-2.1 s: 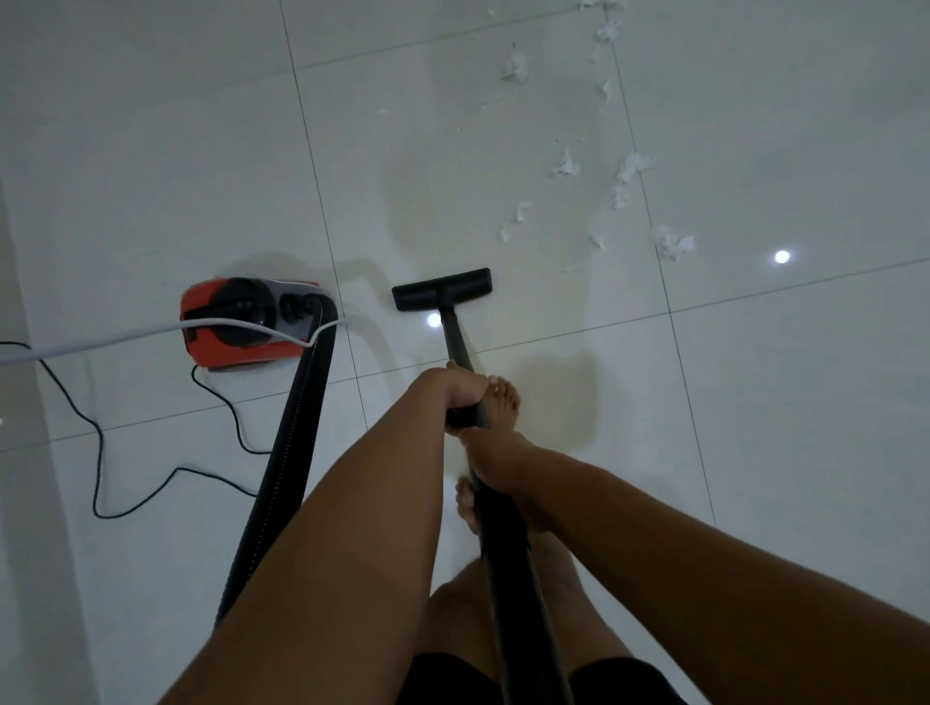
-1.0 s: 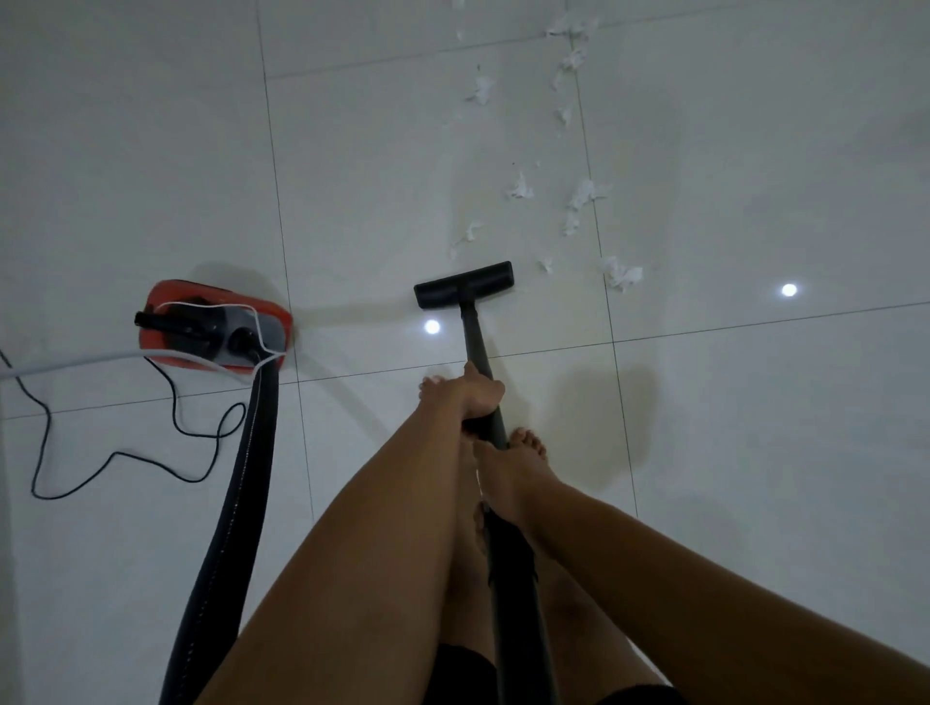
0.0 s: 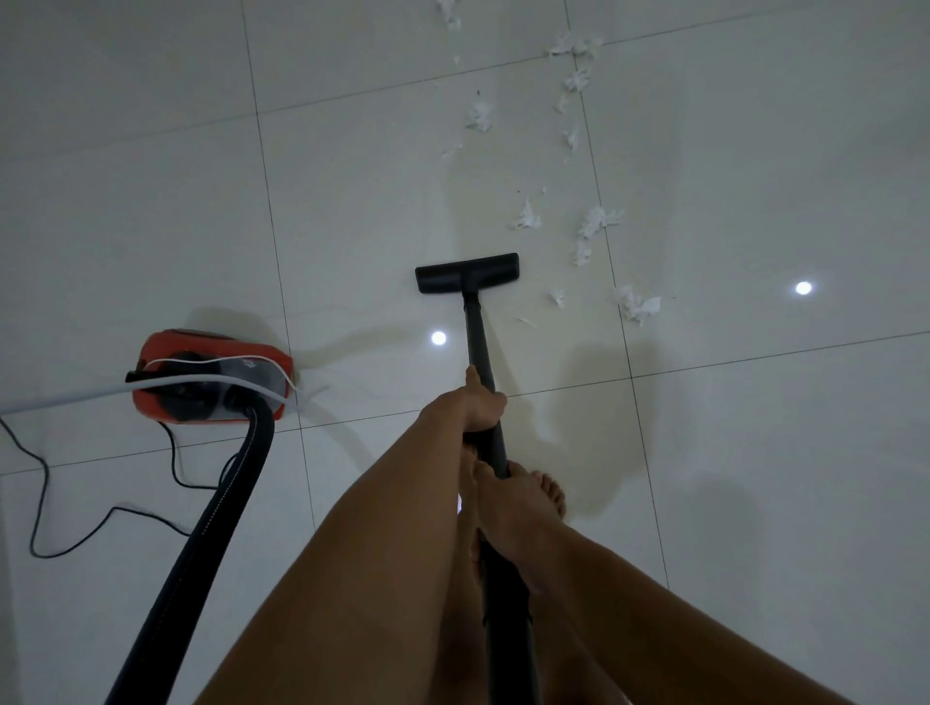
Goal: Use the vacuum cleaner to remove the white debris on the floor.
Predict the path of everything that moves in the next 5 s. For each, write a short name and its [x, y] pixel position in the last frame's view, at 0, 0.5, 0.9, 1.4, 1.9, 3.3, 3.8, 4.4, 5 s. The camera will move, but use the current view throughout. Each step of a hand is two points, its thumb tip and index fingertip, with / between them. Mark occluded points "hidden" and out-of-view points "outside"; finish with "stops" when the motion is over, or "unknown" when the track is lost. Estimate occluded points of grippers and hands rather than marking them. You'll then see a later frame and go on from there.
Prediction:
black vacuum wand with floor nozzle: [491, 442] [471, 366] [463, 314] [476, 271] [481, 251] [465, 160] [447, 115] [439, 100] [435, 93]
left hand: [495, 399]/[465, 369] [483, 333]/[458, 307] [474, 284]/[452, 262] [485, 236]/[462, 218] [491, 214]/[464, 194] [471, 131]/[444, 120] [458, 89]/[433, 75] [451, 73]/[427, 59] [447, 67]/[426, 55]
right hand: [491, 451]/[491, 454] [464, 367]/[460, 382] [457, 307]/[462, 314] [459, 251]/[465, 284] [466, 245]/[467, 278] [447, 130]/[448, 168] [436, 96]/[443, 115] [422, 75]/[422, 91] [421, 70]/[419, 81]

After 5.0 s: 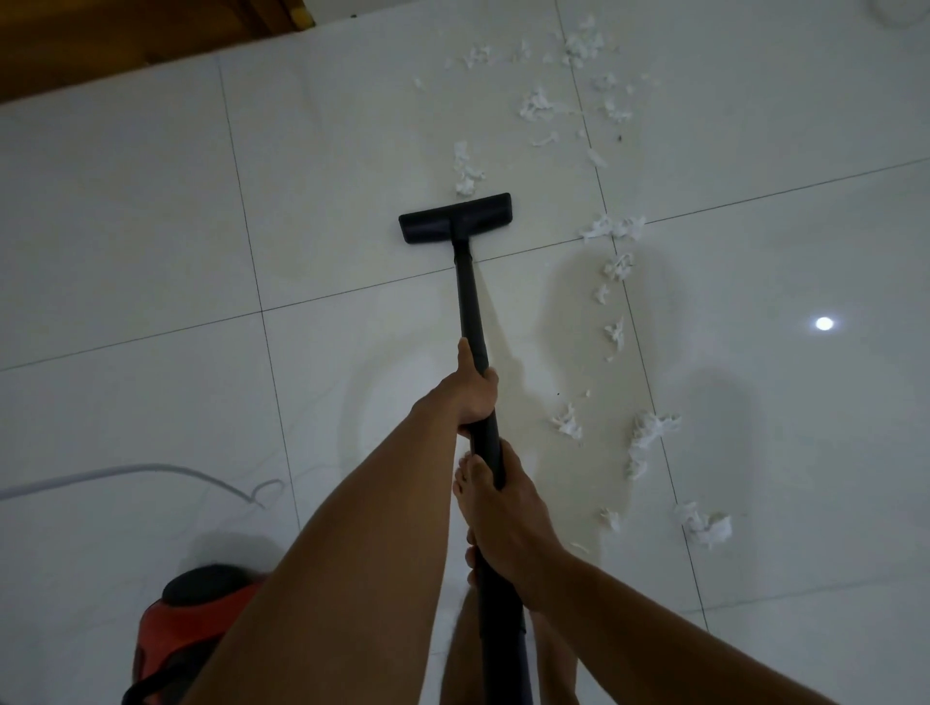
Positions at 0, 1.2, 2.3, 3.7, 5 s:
black vacuum wand with floor nozzle: [484, 433] [462, 341] [428, 214] [414, 167] outside
left hand: [491, 370]/[462, 337] [471, 278]/[442, 252] [441, 167]/[415, 150] [422, 120]/[399, 108] outside
right hand: [473, 457]/[468, 454] [451, 350]/[458, 345] [410, 191]/[418, 206] [392, 147]/[409, 148] outside

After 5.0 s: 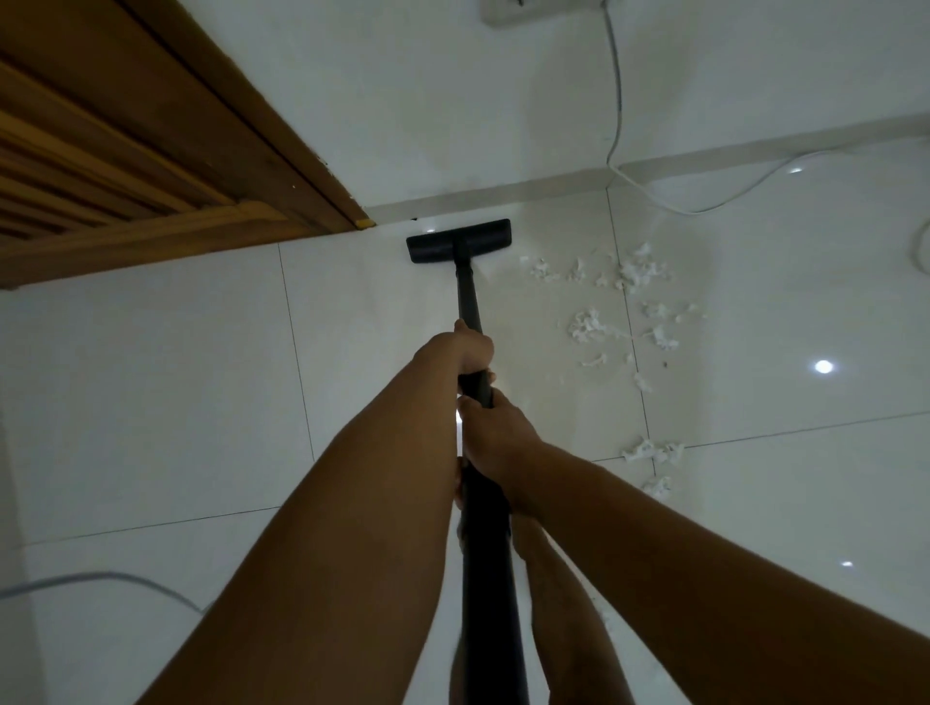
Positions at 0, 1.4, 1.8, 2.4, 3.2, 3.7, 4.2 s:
black vacuum wand with floor nozzle: [475, 390] [500, 663] outside outside outside outside outside
left hand: [485, 347]/[470, 328] [500, 599]/[475, 549] outside outside outside outside outside
right hand: [468, 397]/[471, 387] outside/[494, 690] outside outside outside outside outside

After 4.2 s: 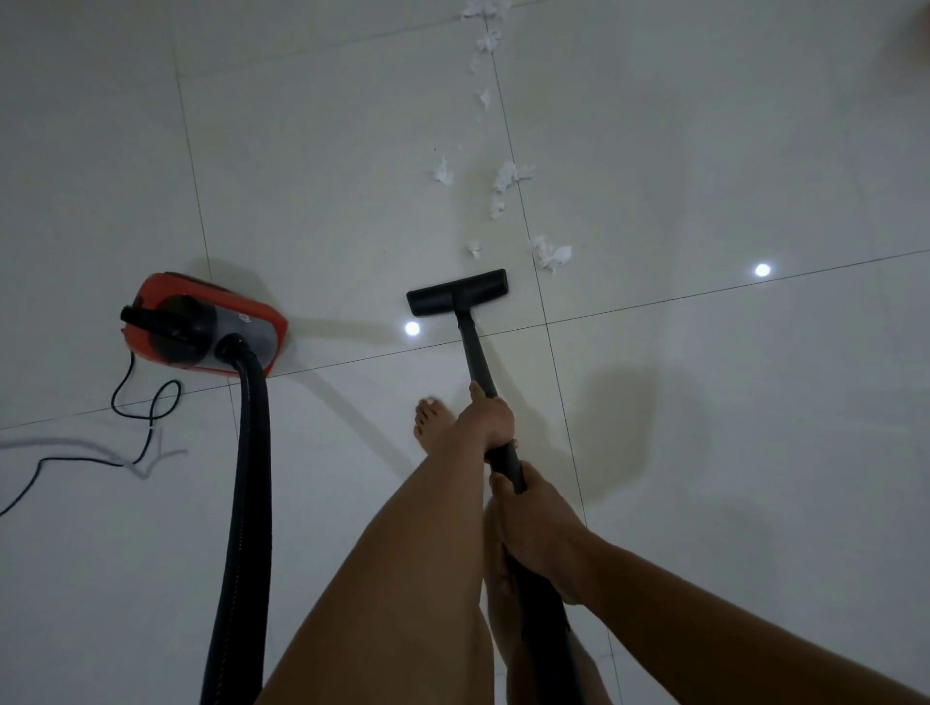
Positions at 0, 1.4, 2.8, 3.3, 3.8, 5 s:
black vacuum wand with floor nozzle: [503, 459] [442, 416] [428, 358] [424, 295] [438, 236] [425, 144]
left hand: [502, 387]/[450, 371] [438, 360]/[414, 344] [438, 310]/[415, 291] [434, 256]/[413, 235] [441, 205]/[416, 189] [423, 113]/[399, 101]
right hand: [491, 471]/[494, 468] [428, 427]/[432, 422] [413, 351]/[413, 354] [409, 284]/[408, 292] [429, 198]/[436, 211] [417, 122]/[417, 141]

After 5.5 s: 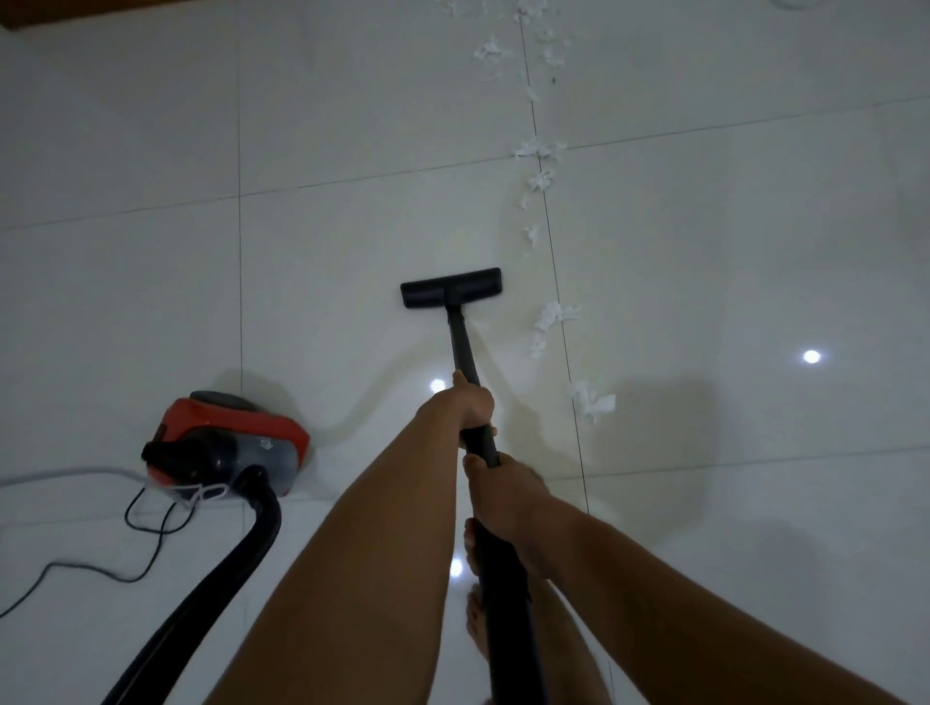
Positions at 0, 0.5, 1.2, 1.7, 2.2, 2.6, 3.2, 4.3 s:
black vacuum wand with floor nozzle: [480, 443] [510, 667] outside outside outside outside outside [671, 666]
left hand: [479, 394]/[454, 369] [508, 605]/[478, 553] outside/[643, 669] [707, 685]/[655, 626] [692, 652]/[643, 600] [691, 633]/[642, 583] [718, 686]/[668, 629] [656, 570]/[613, 530]

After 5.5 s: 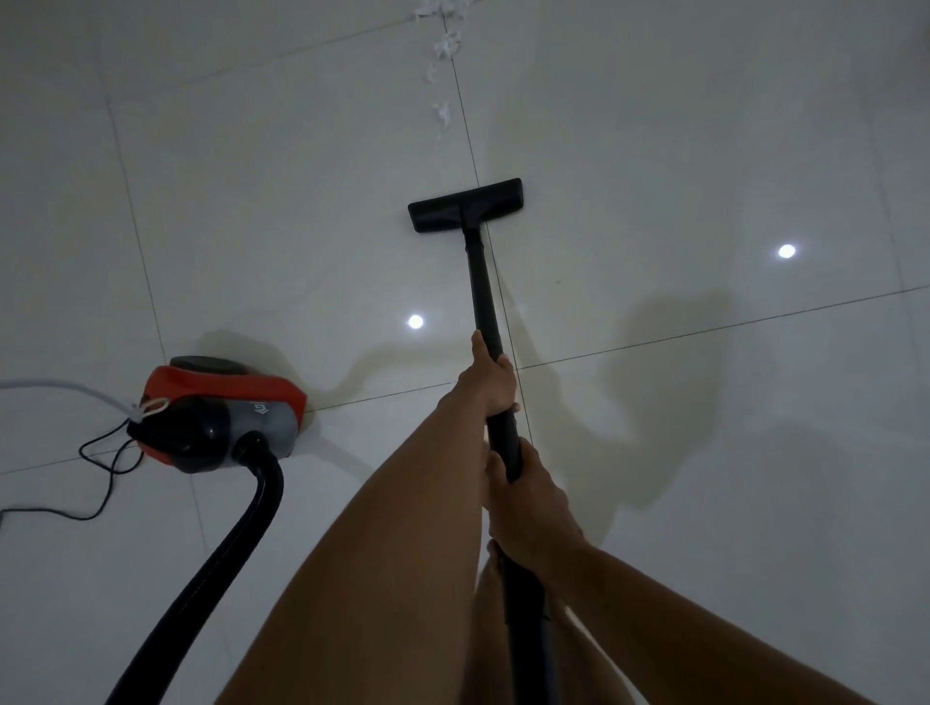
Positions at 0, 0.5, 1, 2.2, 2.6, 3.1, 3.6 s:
black vacuum wand with floor nozzle: [503, 430] [499, 373] [495, 311] [451, 196] [450, 183] [439, 156] [435, 144]

